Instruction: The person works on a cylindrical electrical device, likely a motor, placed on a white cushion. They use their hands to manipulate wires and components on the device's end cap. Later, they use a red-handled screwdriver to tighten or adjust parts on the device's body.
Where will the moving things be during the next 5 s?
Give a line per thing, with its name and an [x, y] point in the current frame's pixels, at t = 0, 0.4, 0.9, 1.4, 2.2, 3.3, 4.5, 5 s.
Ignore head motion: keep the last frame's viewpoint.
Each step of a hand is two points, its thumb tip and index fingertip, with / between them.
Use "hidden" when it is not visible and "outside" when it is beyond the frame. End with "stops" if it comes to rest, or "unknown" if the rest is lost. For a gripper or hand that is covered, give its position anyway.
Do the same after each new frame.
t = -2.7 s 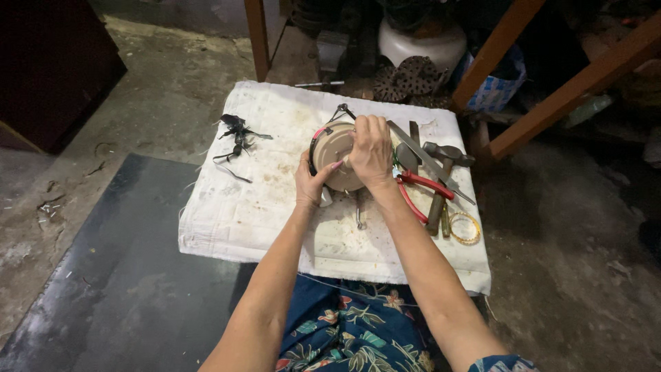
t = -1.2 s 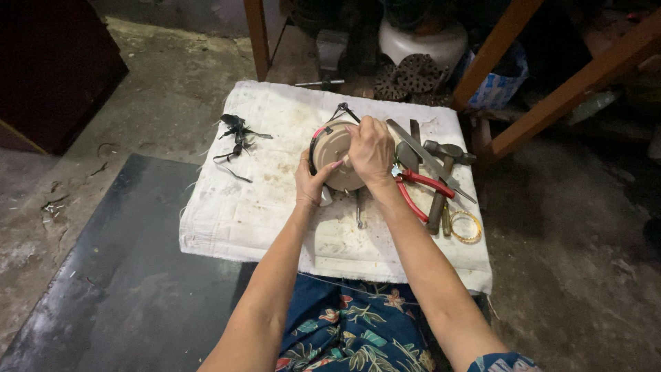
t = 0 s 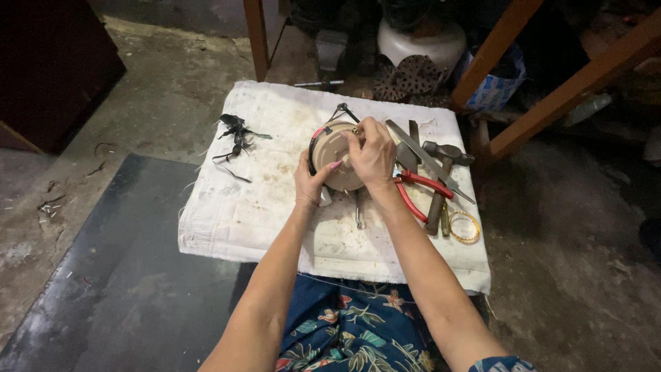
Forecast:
right hand: [347, 132]/[360, 132] [350, 128]/[362, 130] [349, 131]/[359, 132] [357, 136]/[355, 131] [354, 132]/[354, 134] [352, 130]/[358, 131] [350, 128]/[361, 137] [367, 120]/[370, 121]

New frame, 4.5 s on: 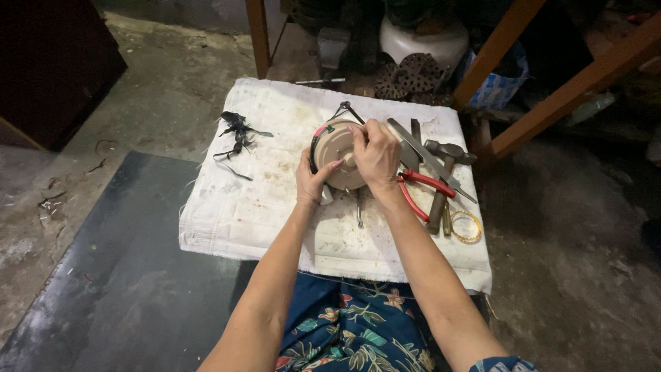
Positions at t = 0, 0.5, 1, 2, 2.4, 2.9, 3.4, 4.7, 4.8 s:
right hand: [352, 127]/[363, 135] [369, 119]/[372, 120] [353, 130]/[359, 126] [354, 135]/[354, 127] [356, 134]/[355, 126] [357, 137]/[360, 129] [358, 134]/[357, 126] [392, 114]/[399, 112] [389, 121]/[394, 118]

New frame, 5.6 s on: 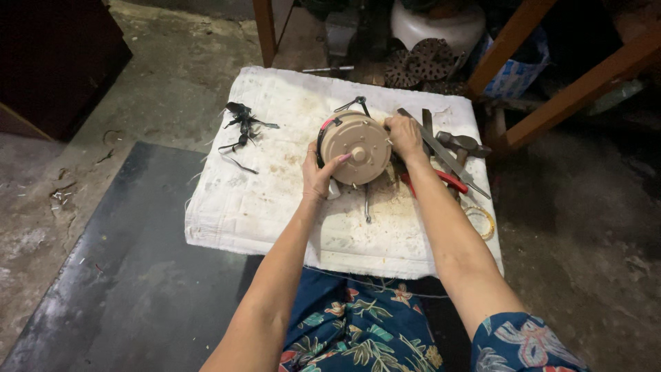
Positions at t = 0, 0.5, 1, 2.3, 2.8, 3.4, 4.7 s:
beige cylindrical electric motor: [354, 148] [355, 148] [359, 151] [352, 154] [363, 161] [357, 161] [359, 154]
red-handled pliers: [439, 178] [439, 178] [439, 178] [439, 178] [439, 178] [439, 178] [423, 175]
left hand: [344, 157]/[329, 138] [343, 158]/[329, 139] [353, 166]/[331, 139] [359, 171]/[319, 147] [362, 200]/[331, 151] [321, 147]/[345, 158] [331, 156]/[317, 140]
right hand: [387, 129]/[386, 127] [396, 138]/[392, 125] [384, 158]/[397, 142] [392, 158]/[389, 160] [388, 163]/[395, 156] [360, 165]/[400, 140] [406, 183]/[422, 160]

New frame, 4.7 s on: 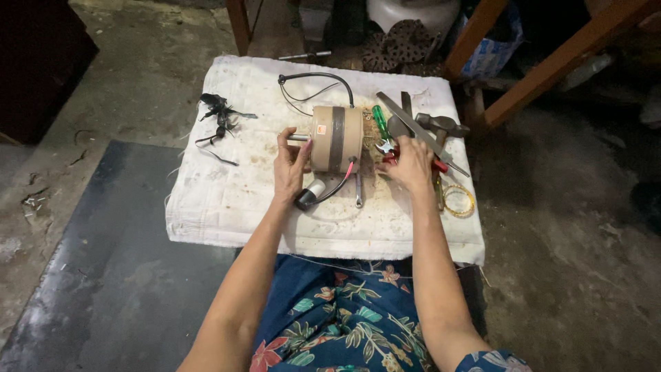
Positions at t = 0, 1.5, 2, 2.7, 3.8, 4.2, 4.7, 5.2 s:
red-handled pliers: [395, 156] [381, 164] [381, 165] [377, 167] stops
left hand: [308, 143]/[293, 128] [319, 151]/[299, 123] [328, 155]/[308, 125] stops
right hand: [386, 165]/[400, 141] [375, 168]/[384, 142] [372, 169]/[382, 143] [367, 172]/[373, 148] stops

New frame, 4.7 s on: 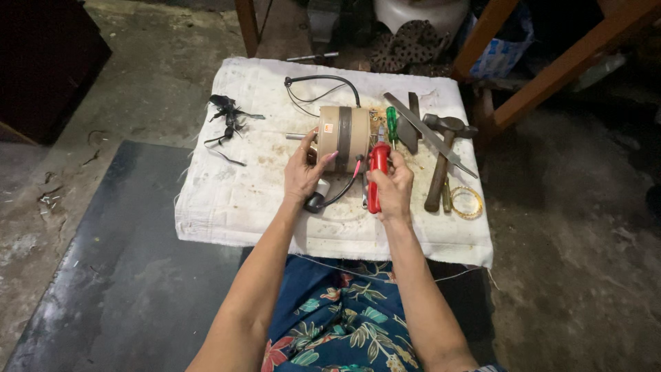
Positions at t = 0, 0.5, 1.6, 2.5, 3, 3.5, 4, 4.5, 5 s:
red-handled pliers: [378, 167] [383, 168] [395, 154] [396, 159] stops
left hand: [334, 156]/[316, 128] [335, 156]/[316, 128] [334, 156]/[318, 129] [314, 129]/[317, 128] [308, 120]/[310, 126] [301, 118]/[303, 126] [299, 116]/[302, 130] [312, 122]/[309, 115] [307, 124]/[311, 124]
right hand: [370, 173]/[377, 150] [374, 174]/[381, 152] [384, 166]/[405, 140] [360, 161]/[371, 156] [363, 157]/[370, 163] stops

